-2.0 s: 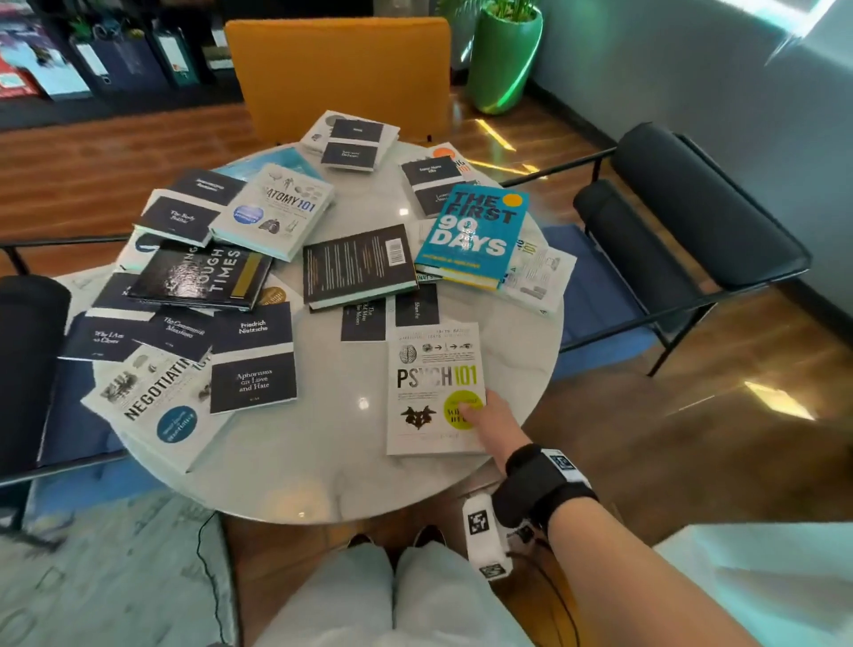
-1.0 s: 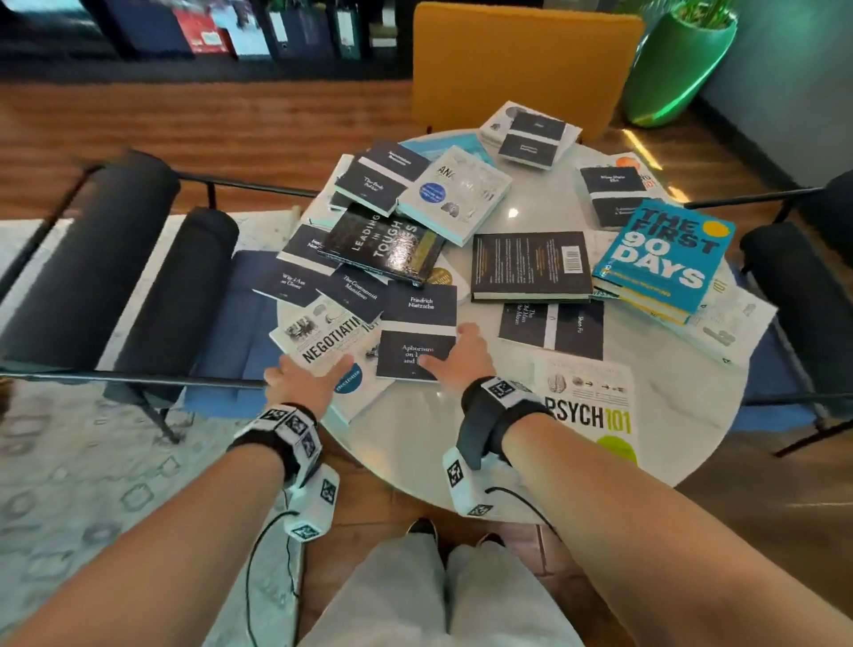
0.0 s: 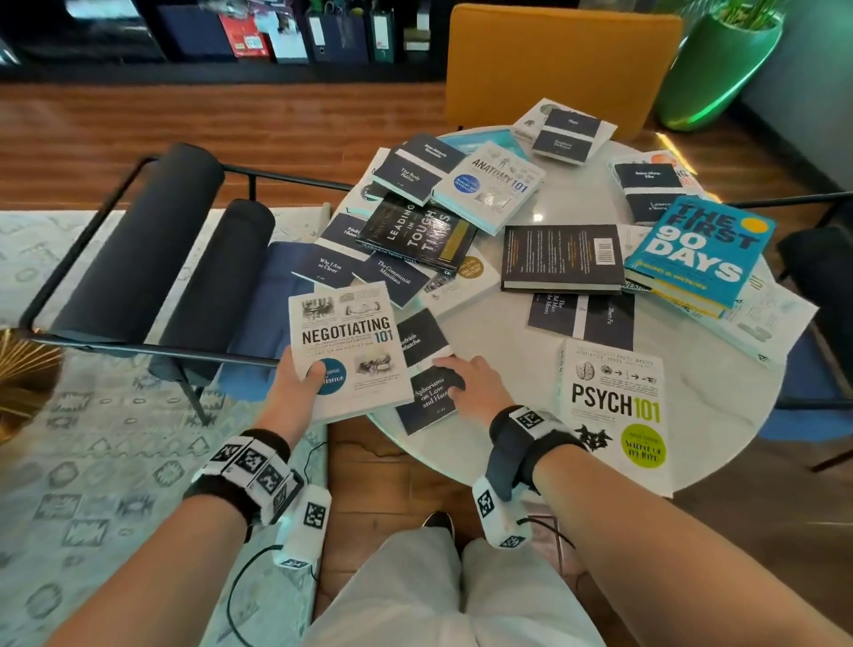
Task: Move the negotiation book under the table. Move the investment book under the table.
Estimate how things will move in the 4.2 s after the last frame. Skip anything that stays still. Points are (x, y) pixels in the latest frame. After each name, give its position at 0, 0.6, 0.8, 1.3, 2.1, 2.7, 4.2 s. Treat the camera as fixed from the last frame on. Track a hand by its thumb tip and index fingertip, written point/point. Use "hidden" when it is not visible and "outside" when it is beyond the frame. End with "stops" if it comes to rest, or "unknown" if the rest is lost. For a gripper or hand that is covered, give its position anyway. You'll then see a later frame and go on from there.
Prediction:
white Negotiating 101 book: (349, 351) (570, 379) (607, 403) (608, 402) (609, 399) (600, 431) (600, 431)
teal The First 90 Days book: (700, 253) (700, 253) (700, 253) (700, 253) (700, 253) (706, 250) (587, 222)
white Investing 101 book: (746, 293) (746, 293) (746, 293) (746, 293) (746, 293) (746, 293) (670, 271)
left hand: (319, 365)/(317, 347) (559, 391)/(546, 357) (597, 428)/(578, 386) (595, 483)/(580, 380) (619, 476)/(583, 388) (664, 260)/(635, 254) (576, 233)/(536, 221)
right hand: (453, 383)/(434, 360) (594, 384)/(593, 378) (635, 411)/(635, 409) (626, 483)/(666, 415) (632, 475)/(662, 413) (722, 283)/(740, 298) (695, 254)/(719, 246)

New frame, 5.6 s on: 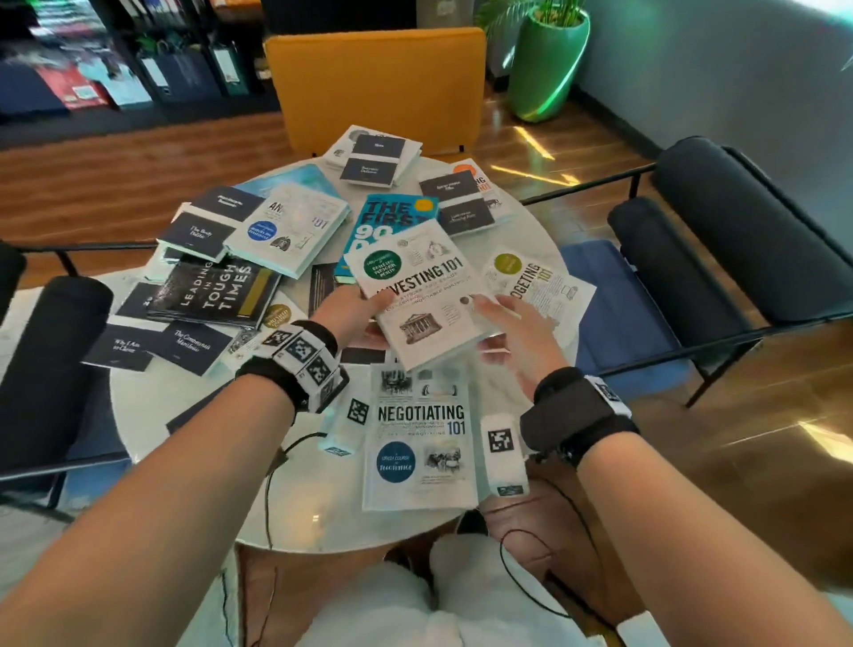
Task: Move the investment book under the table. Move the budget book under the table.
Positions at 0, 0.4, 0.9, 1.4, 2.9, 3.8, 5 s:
white Investing 101 book: (422, 293) (424, 393) (423, 403) (427, 407) (482, 379) (473, 418) (473, 418)
white Budgeting 101 book: (540, 291) (540, 291) (540, 291) (540, 291) (540, 291) (530, 274) (491, 363)
left hand: (391, 296)/(392, 302) (378, 389)/(377, 381) (406, 508)/(379, 403) (399, 515)/(387, 412) (484, 344)/(444, 342) (486, 287)/(456, 273) (487, 364)/(457, 351)
right hand: (477, 296)/(486, 299) (439, 423)/(446, 418) (424, 503)/(455, 412) (444, 507)/(445, 435) (528, 346)/(532, 366) (552, 284)/(566, 262) (530, 376)/(542, 381)

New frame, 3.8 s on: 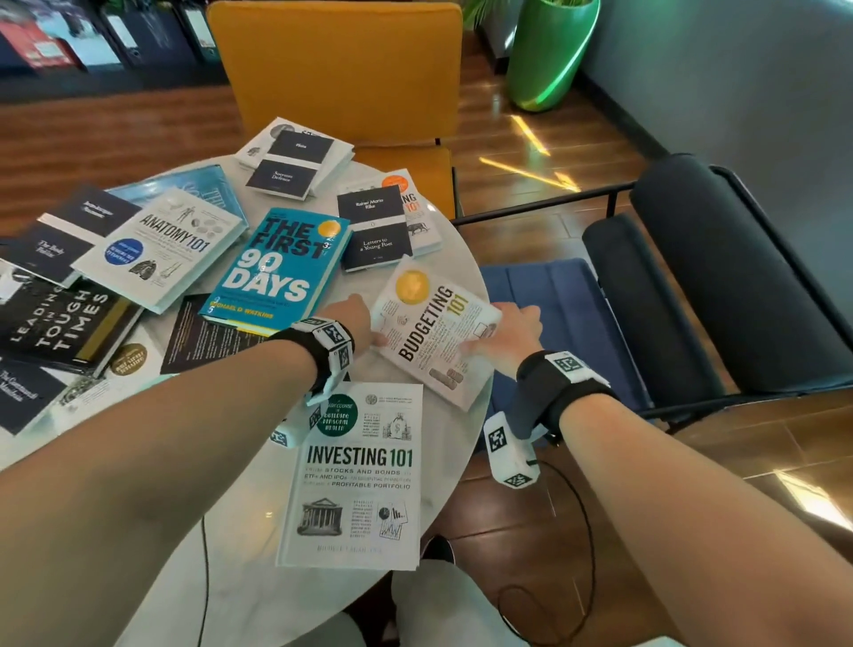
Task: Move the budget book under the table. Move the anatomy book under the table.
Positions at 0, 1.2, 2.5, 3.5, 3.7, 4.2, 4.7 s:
white Investing 101 book: (356, 474) (356, 474) (383, 502) (426, 391) (429, 372) hidden hidden
white Budgeting 101 book: (435, 331) (346, 455) (352, 469) (417, 331) (419, 309) (398, 308) (401, 320)
left hand: (386, 338)/(356, 316) (332, 466)/(318, 432) (336, 492)/(335, 488) (409, 348)/(407, 346) (412, 326)/(410, 325) (335, 302)/(342, 308) (132, 256)/(111, 248)
right hand: (458, 345)/(485, 315) (383, 486)/(413, 480) (368, 500)/(383, 484) (436, 352)/(432, 350) (437, 327)/(432, 324) (387, 276)/(415, 244) (181, 251)/(204, 252)

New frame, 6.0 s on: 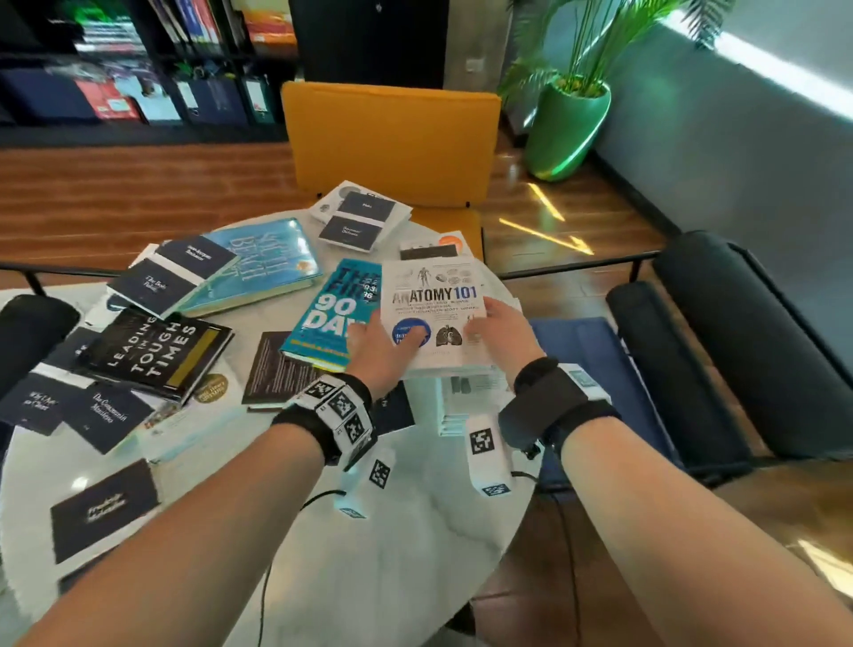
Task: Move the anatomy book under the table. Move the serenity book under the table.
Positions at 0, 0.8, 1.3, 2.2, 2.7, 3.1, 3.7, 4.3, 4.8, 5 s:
teal The First 90 Days book: (336, 313) (336, 313) (336, 313) (336, 313) (352, 317) (358, 324) (352, 345) (359, 350) stops
white Anatomy 101 book: (436, 313) (483, 342) (489, 347) stops
black Stillness Is the Key book: (287, 374) (287, 374) (287, 374) (287, 374) (316, 378) (320, 387) (234, 385) (245, 393) (297, 497) (292, 510)
left hand: (426, 326)/(404, 316) (479, 421)/(437, 337) (473, 420)/(448, 349) (290, 382)/(249, 378) (293, 364)/(253, 364) (293, 373)/(257, 381) (189, 360)/(159, 366) (198, 316)/(208, 336) (284, 467)/(257, 473) (278, 479)/(250, 491)
right hand: (466, 327)/(454, 310) (509, 407)/(523, 343) (524, 407)/(529, 347) (361, 368)/(367, 343) (362, 354)/(378, 349) (380, 362)/(378, 360) (374, 382)/(392, 356) (269, 382)/(278, 362) (320, 466)/(333, 467) (326, 467)/(341, 452)

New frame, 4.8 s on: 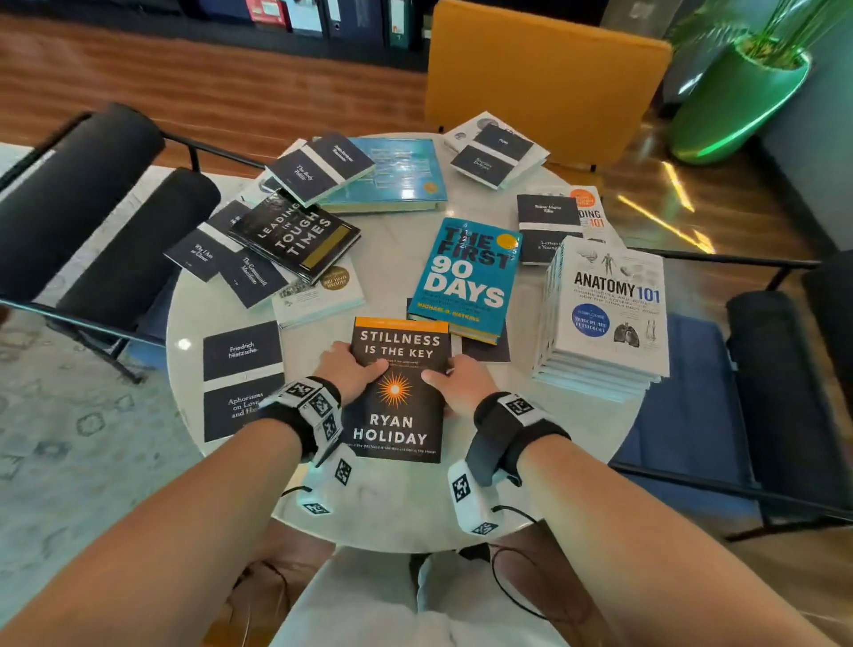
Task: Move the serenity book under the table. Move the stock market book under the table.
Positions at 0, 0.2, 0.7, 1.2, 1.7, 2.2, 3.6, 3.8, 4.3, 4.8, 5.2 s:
white Stock Market 101 book: (317, 289) (317, 289) (317, 289) (313, 287) (332, 272) (345, 268) (343, 261) (360, 247) (544, 257) (607, 289) (604, 292)
black Leading in Tough Times book: (295, 235) (295, 235) (295, 235) (294, 232) (262, 239) (235, 261) (242, 265) stops
left hand: (387, 361)/(360, 360) (380, 370)/(350, 374) (272, 275)/(254, 281) (282, 247)/(211, 254) (256, 249)/(204, 279) (229, 281)/(163, 295) (319, 254)/(327, 251) (325, 237)/(336, 235) (531, 265)/(526, 256) (604, 297)/(566, 279) (600, 364)/(589, 276)
right hand: (420, 369)/(428, 375) (424, 371)/(437, 363) (363, 279)/(380, 281) (327, 285)/(371, 286) (360, 280)/(399, 284) (384, 276)/(415, 278) (335, 257)/(380, 266) (375, 247)/(406, 248) (568, 272)/(581, 273) (645, 323)/(650, 315) (638, 369)/(649, 312)

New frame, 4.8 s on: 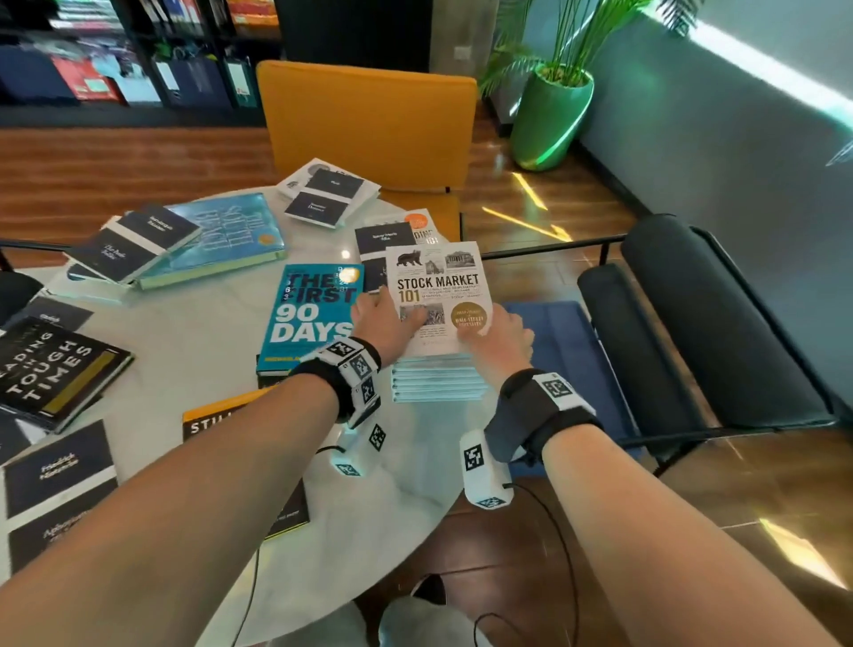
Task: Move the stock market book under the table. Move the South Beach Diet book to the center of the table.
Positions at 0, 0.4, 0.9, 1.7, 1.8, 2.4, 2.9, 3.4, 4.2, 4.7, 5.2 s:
dark Rousseau The Body Politic booklet: (133, 243) (133, 243) (133, 243) (117, 229) (126, 234) (51, 257) outside outside stops
shiny blue South Beach Diet book: (213, 237) (213, 237) (213, 237) (213, 237) (213, 237) (213, 237) (213, 237) (211, 236) (231, 274) (221, 282) (218, 290)
left hand: (424, 308)/(394, 300) (433, 372)/(407, 293) (433, 372)/(398, 292) (110, 242)/(109, 242) (111, 246)/(94, 237) (73, 267)/(55, 268) (24, 342)/outside (139, 233)/(124, 220) (186, 290)/(138, 277) (194, 310)/(157, 285) (196, 320)/(156, 298)
right hand: (463, 324)/(472, 315) (470, 366)/(469, 312) (476, 362)/(475, 315) (192, 249)/(208, 252) (177, 247)/(202, 251) (80, 259)/(139, 265) (106, 331)/(113, 318) (181, 252)/(185, 286) (219, 309)/(255, 274) (239, 318)/(253, 281) (241, 321)/(252, 289)

